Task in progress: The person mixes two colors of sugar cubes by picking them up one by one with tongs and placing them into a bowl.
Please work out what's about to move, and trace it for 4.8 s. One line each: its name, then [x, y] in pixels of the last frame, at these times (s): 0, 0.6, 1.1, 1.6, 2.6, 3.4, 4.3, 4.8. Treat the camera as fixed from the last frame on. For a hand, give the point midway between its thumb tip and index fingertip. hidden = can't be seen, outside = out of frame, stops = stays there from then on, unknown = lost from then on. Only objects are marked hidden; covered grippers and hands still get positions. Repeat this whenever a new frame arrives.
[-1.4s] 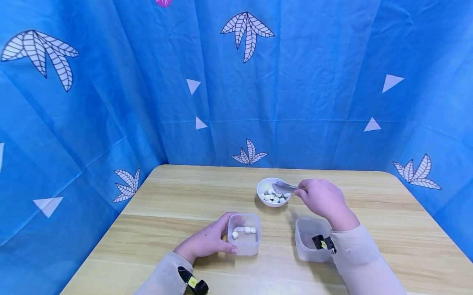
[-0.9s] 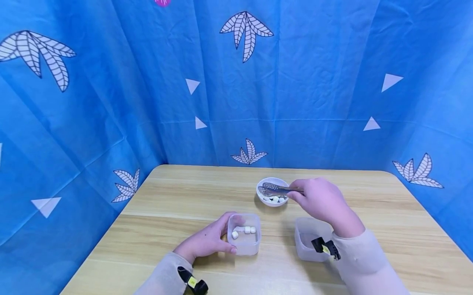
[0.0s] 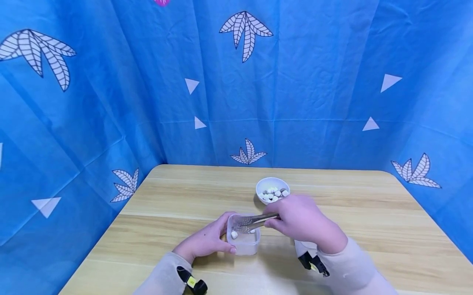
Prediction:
metal tongs: [256, 220] [253, 231] [259, 216] [273, 192] [280, 189] [272, 203] [254, 231] [254, 231]
white sugar cube: [234, 234] [234, 236] [237, 220] hidden hidden hidden hidden hidden
right hand: [261, 223] [258, 235] [265, 218] [279, 197] [282, 191] [277, 205] [258, 233] [258, 234]

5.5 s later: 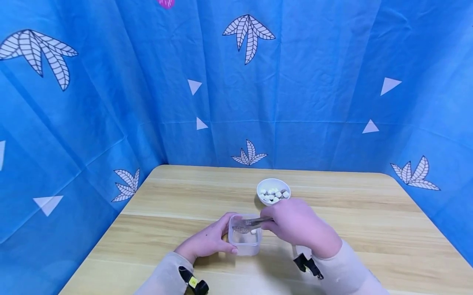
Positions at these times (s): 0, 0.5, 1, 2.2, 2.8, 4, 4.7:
metal tongs: [256, 222] [274, 193] [290, 188] [269, 214] [255, 232] [257, 231] [276, 183]
right hand: [260, 227] [279, 199] [294, 193] [275, 213] [259, 235] [260, 232] [279, 186]

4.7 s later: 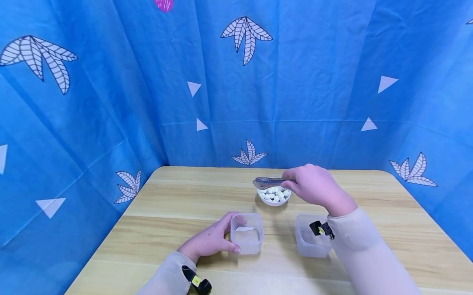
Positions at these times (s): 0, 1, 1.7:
metal tongs: [276, 182] [288, 180] [335, 193]
right hand: [279, 185] [293, 184] [337, 200]

